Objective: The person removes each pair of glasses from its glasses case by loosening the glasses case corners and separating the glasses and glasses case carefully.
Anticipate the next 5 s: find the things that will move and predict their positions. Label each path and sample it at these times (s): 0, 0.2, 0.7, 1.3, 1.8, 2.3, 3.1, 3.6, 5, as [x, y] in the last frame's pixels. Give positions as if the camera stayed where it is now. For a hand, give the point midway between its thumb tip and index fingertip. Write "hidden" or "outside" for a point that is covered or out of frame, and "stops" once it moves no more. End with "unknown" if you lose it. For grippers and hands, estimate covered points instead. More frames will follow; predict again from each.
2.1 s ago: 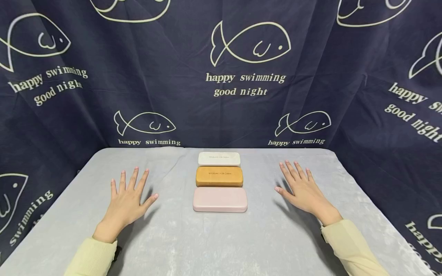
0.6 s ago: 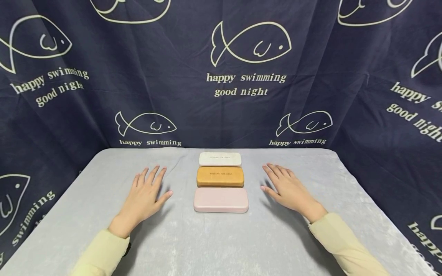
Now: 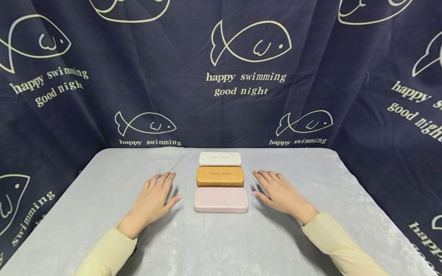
left hand: [181, 185] [184, 187] [192, 192] unknown
right hand: [257, 183] [255, 185] [249, 191] [242, 196] [241, 200] [241, 200] [240, 200] [240, 202] [241, 206]

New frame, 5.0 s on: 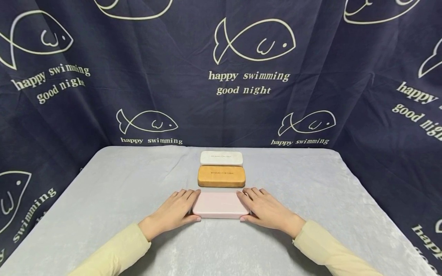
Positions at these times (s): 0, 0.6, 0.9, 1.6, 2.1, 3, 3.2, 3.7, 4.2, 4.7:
right hand: [242, 206] [242, 206] [242, 206] [242, 204] [243, 203] [243, 200] [242, 199] [243, 198] [243, 196] [243, 194]

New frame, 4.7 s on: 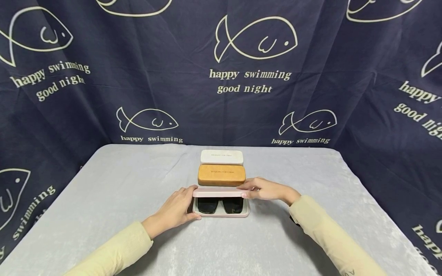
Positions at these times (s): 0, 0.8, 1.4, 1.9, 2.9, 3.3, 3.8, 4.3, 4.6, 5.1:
right hand: [243, 193] [243, 183] [245, 182] [249, 175] [243, 181] [237, 191] [233, 200] [230, 201] stops

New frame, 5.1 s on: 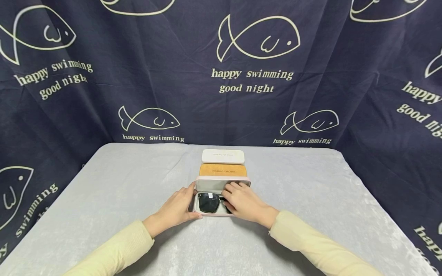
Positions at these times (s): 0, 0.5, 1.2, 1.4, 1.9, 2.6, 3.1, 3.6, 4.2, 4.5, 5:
black sunglasses: [221, 202] [220, 202] [220, 202] [220, 202] [221, 202] [224, 201] [231, 201] [240, 200] [250, 199] [257, 199] [267, 198]
right hand: [228, 201] [227, 201] [226, 201] [226, 201] [227, 200] [231, 199] [239, 199] [248, 199] [258, 199] [265, 199] [274, 198]

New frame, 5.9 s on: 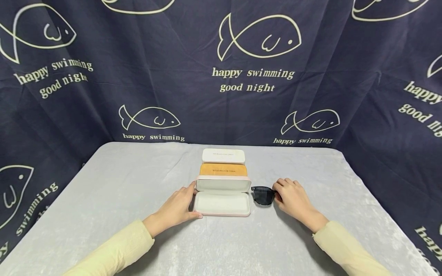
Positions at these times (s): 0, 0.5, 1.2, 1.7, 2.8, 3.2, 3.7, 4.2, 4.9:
black sunglasses: [274, 195] [272, 190] [271, 185] [271, 185] [277, 184] stops
right hand: [281, 194] [280, 189] [279, 184] [278, 185] [266, 177] [259, 176] [251, 177] [248, 178] [249, 181]

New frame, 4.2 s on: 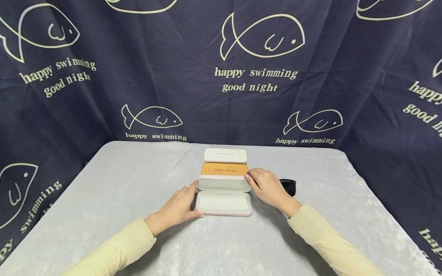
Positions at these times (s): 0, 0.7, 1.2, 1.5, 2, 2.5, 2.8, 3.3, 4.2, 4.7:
right hand: [250, 178] [252, 181] [249, 181] [248, 180] [248, 181] [248, 183] [248, 183] [249, 188] [249, 196] [248, 203]

